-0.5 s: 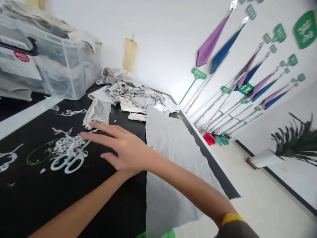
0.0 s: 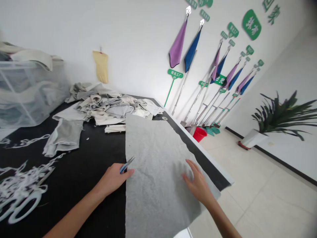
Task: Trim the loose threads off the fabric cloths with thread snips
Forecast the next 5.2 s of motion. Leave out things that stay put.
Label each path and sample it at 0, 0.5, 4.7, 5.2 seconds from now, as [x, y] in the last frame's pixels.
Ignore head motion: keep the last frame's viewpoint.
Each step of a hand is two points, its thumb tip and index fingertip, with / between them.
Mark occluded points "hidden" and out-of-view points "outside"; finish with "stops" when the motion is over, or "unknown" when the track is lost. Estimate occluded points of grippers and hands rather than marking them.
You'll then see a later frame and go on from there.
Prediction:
blue thread snips: [126, 165] [131, 151] [101, 188] [136, 157]
large gray cloth: [158, 175] [162, 165] hidden hidden
narrow white cloth: [116, 129] [116, 129] [152, 166] [154, 177]
left hand: [134, 169]/[126, 176] [144, 152]/[138, 160] [109, 180]/[116, 169] [133, 158]/[141, 154]
right hand: [184, 173]/[186, 160] [186, 159]/[186, 153] [154, 160]/[151, 163] [160, 173]/[154, 175]

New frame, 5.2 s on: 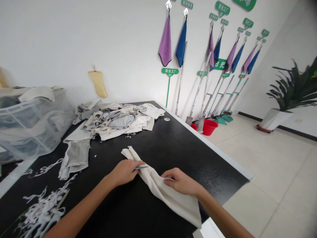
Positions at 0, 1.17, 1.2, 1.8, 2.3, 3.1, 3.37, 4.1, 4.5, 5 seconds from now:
blue thread snips: [140, 167] [115, 198] [115, 197] [114, 205] [105, 200] [102, 203] [105, 203] [132, 191] stops
narrow white cloth: [161, 185] [154, 182] [155, 180] [159, 168] [157, 164] [150, 166] [150, 166] [154, 166] [151, 167] [151, 168]
short white thread: hidden [98, 176] [98, 176] [98, 176] [98, 176] [126, 197] [135, 194] [144, 188] stops
left hand: [137, 169]/[144, 163] [105, 199]/[117, 188] [105, 198]/[117, 187] [110, 205]/[121, 190] [107, 200]/[115, 190] [105, 202]/[113, 196] [109, 204]/[116, 194] [131, 195]/[135, 184] [132, 195]/[135, 186] [132, 195]/[135, 189]
right hand: [164, 181]/[159, 184] [167, 199]/[161, 191] [169, 197]/[162, 190] [181, 166]/[175, 165] [170, 170]/[163, 164] [127, 197]/[123, 200] [135, 193]/[134, 195] [142, 189]/[142, 189] stops

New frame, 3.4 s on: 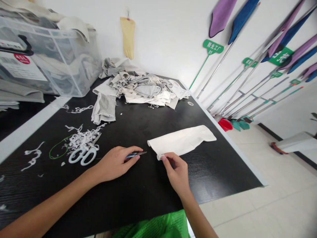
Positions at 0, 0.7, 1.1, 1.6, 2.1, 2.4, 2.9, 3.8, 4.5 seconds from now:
blue thread snips: [135, 155] [160, 154] [162, 155] [163, 155] [164, 155] [164, 155] [161, 154] [109, 179] [94, 200]
short white thread: [161, 157] [171, 156] [171, 155] [172, 155] [172, 155] [172, 155] [173, 155] [167, 150] [96, 130]
left hand: [139, 156]/[143, 151] [161, 157]/[162, 150] [162, 158]/[163, 152] [162, 157]/[163, 153] [163, 157]/[163, 155] [163, 157]/[164, 154] [161, 155]/[160, 153] [113, 185]/[118, 169] [93, 205]/[103, 186]
right hand: [164, 157]/[161, 158] [172, 156]/[171, 156] [172, 156]/[171, 156] [172, 157]/[172, 157] [172, 156]/[172, 157] [172, 156]/[172, 157] [173, 156]/[173, 158] [168, 152]/[167, 153] [88, 133]/[85, 135]

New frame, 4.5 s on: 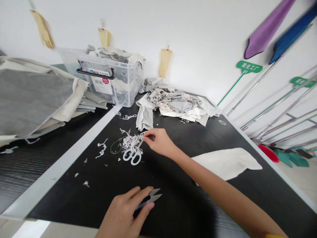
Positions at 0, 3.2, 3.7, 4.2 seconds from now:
narrow white cloth: [225, 165] [231, 170] [231, 175] hidden
white thread strand: hidden hidden [267, 221] [252, 211]
right hand: [143, 138]/[141, 140] outside/[260, 202] outside/[256, 223] [251, 213]/[247, 213]

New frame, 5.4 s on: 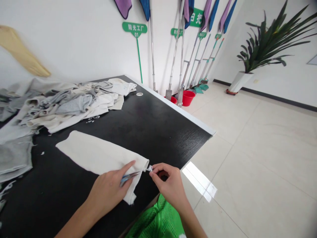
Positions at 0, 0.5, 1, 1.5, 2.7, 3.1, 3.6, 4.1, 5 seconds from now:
blue thread snips: [129, 177] [128, 175] [141, 167] [144, 167] [144, 168] [145, 168] [144, 169] [123, 167] [144, 172]
narrow white cloth: [104, 157] [102, 157] [100, 156] [99, 159] [98, 159] [98, 158] [98, 158] [96, 161] [99, 161]
left hand: [131, 174]/[135, 161] [132, 173]/[134, 160] [140, 169]/[144, 161] [142, 171]/[142, 165] [142, 172]/[139, 168] [142, 173]/[139, 169] [139, 171]/[137, 171] [123, 171]/[126, 164] [142, 176]/[140, 173]
right hand: [152, 172]/[152, 176] [152, 168]/[151, 162] [153, 168]/[152, 167] [153, 168]/[152, 167] [153, 168]/[153, 168] [153, 168]/[153, 167] stops

